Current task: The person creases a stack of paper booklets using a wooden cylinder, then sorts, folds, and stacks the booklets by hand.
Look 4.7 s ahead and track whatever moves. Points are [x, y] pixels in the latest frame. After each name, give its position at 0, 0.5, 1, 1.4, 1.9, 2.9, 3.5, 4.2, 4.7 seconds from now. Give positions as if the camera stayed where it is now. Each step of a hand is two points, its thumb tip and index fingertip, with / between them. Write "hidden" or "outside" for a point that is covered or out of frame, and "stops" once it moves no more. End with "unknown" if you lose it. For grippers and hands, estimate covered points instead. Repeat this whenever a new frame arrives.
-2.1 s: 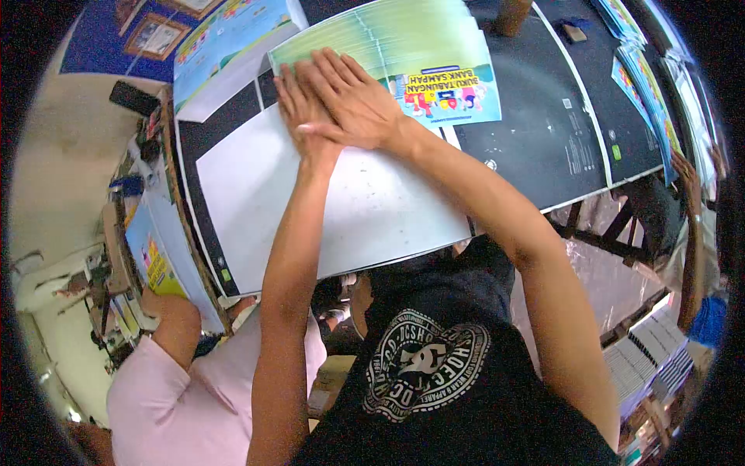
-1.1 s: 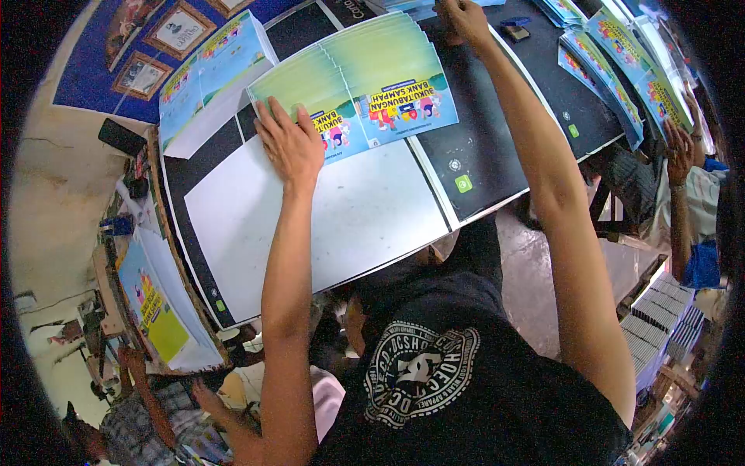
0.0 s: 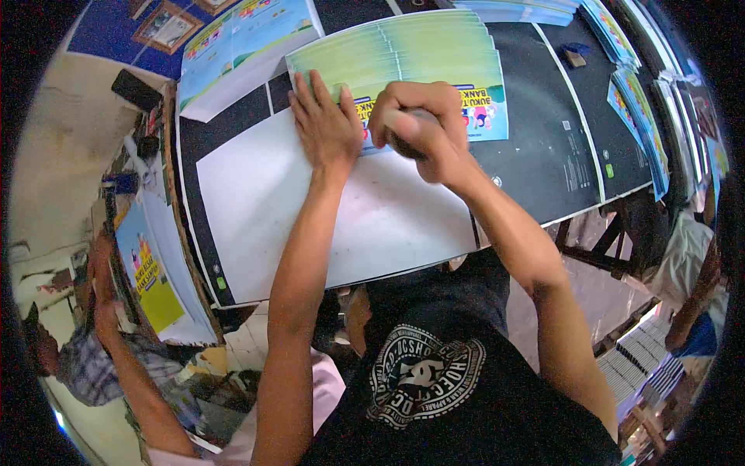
brown wooden cylinder: [407, 135] [379, 147] [363, 168] [356, 175] [338, 161] [306, 170] [281, 171] [307, 179] [352, 164]
left hand: [349, 93]/[314, 74] [322, 80]/[270, 82] [334, 86]/[299, 89] [345, 88]/[320, 95] [341, 100]/[327, 87] stops
right hand: [384, 123]/[380, 131] [378, 133]/[381, 135] [372, 139]/[375, 147] [390, 163]/[377, 134] [364, 134]/[358, 145] [318, 151]/[327, 159] [291, 154]/[299, 161] [314, 152]/[326, 170] [368, 137]/[371, 151]

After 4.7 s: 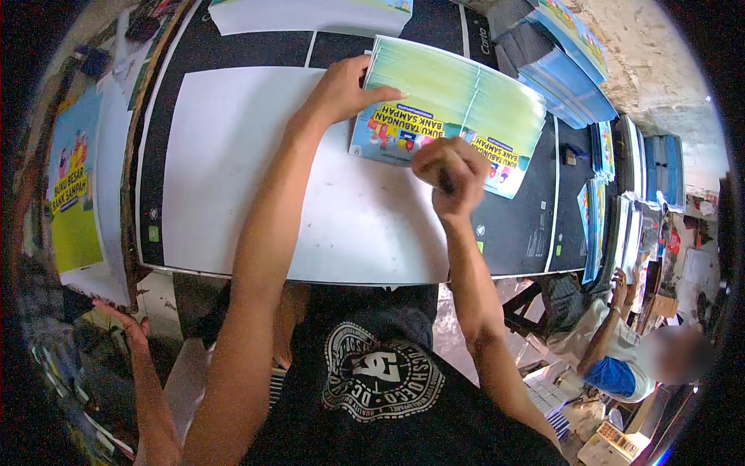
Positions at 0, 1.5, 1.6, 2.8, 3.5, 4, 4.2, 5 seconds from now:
stack of green and blue booklets: [456, 119] [455, 118] [458, 118] [457, 121] [459, 115] [459, 118] [488, 122] [475, 113]
brown wooden cylinder: [441, 176] [467, 180] [468, 177] [403, 155] [453, 168] [468, 167] [483, 164] [487, 168]
left hand: [403, 99]/[389, 78] [398, 98]/[383, 77] [402, 98]/[388, 77] [399, 95]/[393, 82] [399, 95]/[392, 82] [403, 90]/[382, 55] [435, 94]/[406, 36] [445, 122]/[431, 71]
right hand: [449, 155]/[429, 165] [495, 174]/[454, 164] [498, 169]/[458, 162] [410, 137]/[386, 139] [452, 148]/[427, 146] [468, 156]/[467, 157] [478, 153]/[471, 156] [498, 154]/[474, 166]

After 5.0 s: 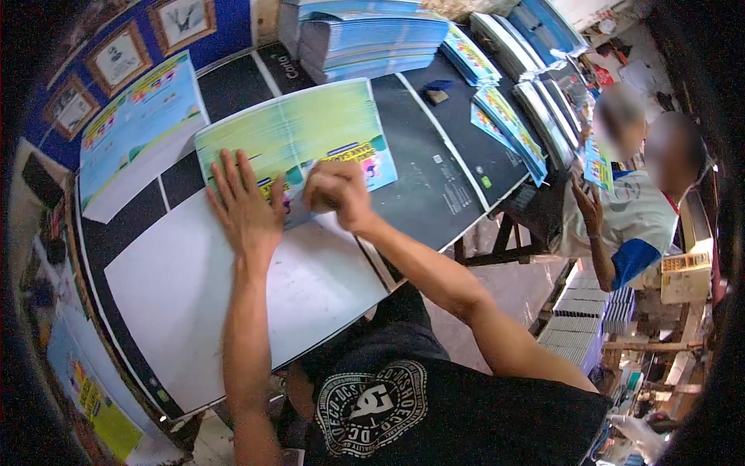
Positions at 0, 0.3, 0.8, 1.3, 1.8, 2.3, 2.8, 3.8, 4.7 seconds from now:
stack of green and blue booklets: [297, 149] [295, 152] [295, 156] [295, 154] [296, 155] [296, 157] [291, 158] [266, 158] [268, 160]
brown wooden cylinder: [322, 196] [351, 200] [375, 186] [398, 175] [405, 173] [407, 172] [434, 160] [339, 168] [325, 163]
left hand: [280, 177]/[239, 150] [283, 177]/[239, 149] [281, 179]/[239, 151] [280, 178]/[239, 150] [282, 178]/[241, 149] [284, 178]/[243, 151] [279, 181]/[235, 158] [251, 182]/[206, 168] [252, 182]/[208, 167]
right hand: [317, 180]/[314, 200] [342, 184]/[332, 196] [385, 168]/[364, 184] [413, 157]/[384, 174] [421, 153]/[396, 170] [422, 152]/[403, 161] [451, 158]/[429, 147] [344, 137]/[332, 154] [326, 147]/[319, 146]

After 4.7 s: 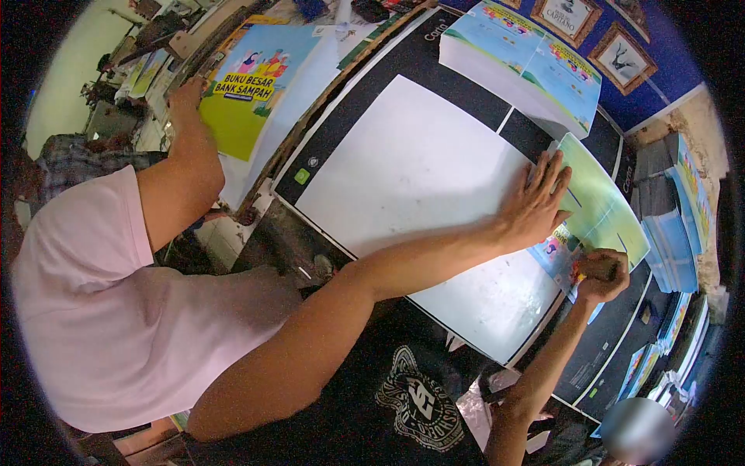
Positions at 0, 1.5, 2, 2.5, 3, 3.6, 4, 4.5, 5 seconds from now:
stack of green and blue booklets: [591, 224] [594, 239] [596, 240] [596, 243] [620, 277] [588, 288] [617, 334] [576, 265] [576, 261]
brown wooden cylinder: [596, 268] [617, 309] [609, 306] [609, 337] [606, 333] [608, 352] [608, 344] [638, 350] [623, 310]
left hand: [567, 215]/[565, 169] [571, 217]/[571, 168] [572, 218]/[572, 168] [570, 218]/[572, 171] [660, 265]/[674, 223] [610, 229]/[569, 201] [634, 313]/[646, 271] [571, 250]/[578, 214] [571, 250]/[579, 215]
right hand: [610, 264]/[604, 255] [638, 318]/[617, 296] [629, 312]/[612, 294] [624, 343]/[609, 327] [613, 333]/[601, 321] [619, 343]/[612, 341] [616, 335]/[612, 335] [665, 345]/[653, 334] [638, 303]/[617, 302]

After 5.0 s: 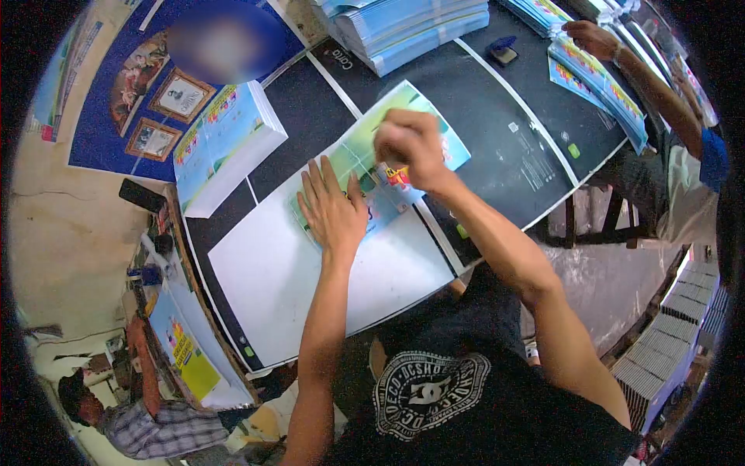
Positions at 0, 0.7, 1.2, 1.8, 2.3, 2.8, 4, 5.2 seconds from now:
stack of green and blue booklets: [378, 163] [376, 165] [377, 159] [373, 157] [372, 160] [374, 156] [376, 164] [407, 242]
brown wooden cylinder: [393, 149] [394, 167] [377, 204] [388, 189] [430, 167] [458, 144] [488, 74] [480, 79]
left hand: [353, 177]/[322, 159] [354, 179]/[323, 160] [332, 188]/[304, 172] [330, 185]/[300, 169] [330, 183]/[301, 169] [330, 187]/[300, 172] [335, 150]/[303, 133] [395, 247]/[402, 233]
right hand: [381, 129]/[386, 154] [380, 166]/[384, 176] [355, 204]/[356, 205] [371, 178]/[378, 187] [423, 152]/[422, 166] [456, 132]/[454, 148] [481, 55]/[480, 78] [421, 232]/[436, 191]

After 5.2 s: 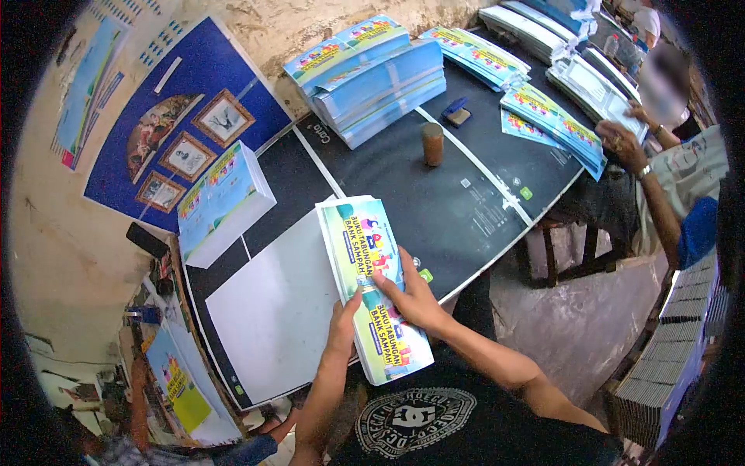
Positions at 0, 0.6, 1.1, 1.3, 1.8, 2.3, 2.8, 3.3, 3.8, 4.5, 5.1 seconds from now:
stack of green and blue booklets: [372, 289] [360, 246] [357, 242] [357, 244] [356, 246] [347, 244] [340, 237] [334, 233] stops
left hand: [359, 291]/[367, 281] [348, 235]/[352, 226] [346, 239]/[353, 228] [342, 242]/[353, 230] [343, 247]/[353, 232] [328, 243]/[336, 231] [315, 236]/[333, 230] [305, 238]/[333, 231] [306, 237]/[330, 230] [299, 234]/[320, 231] [301, 231]/[323, 226]
right hand: [377, 277]/[393, 245] [461, 123]/[470, 117] [446, 132]/[456, 121] [446, 130]/[455, 117] [504, 158]/[485, 151] [374, 165]/[381, 186] [348, 219]/[354, 222] [337, 231]/[348, 230] [337, 231]/[348, 231] [325, 221]/[341, 229] [330, 220]/[340, 225]

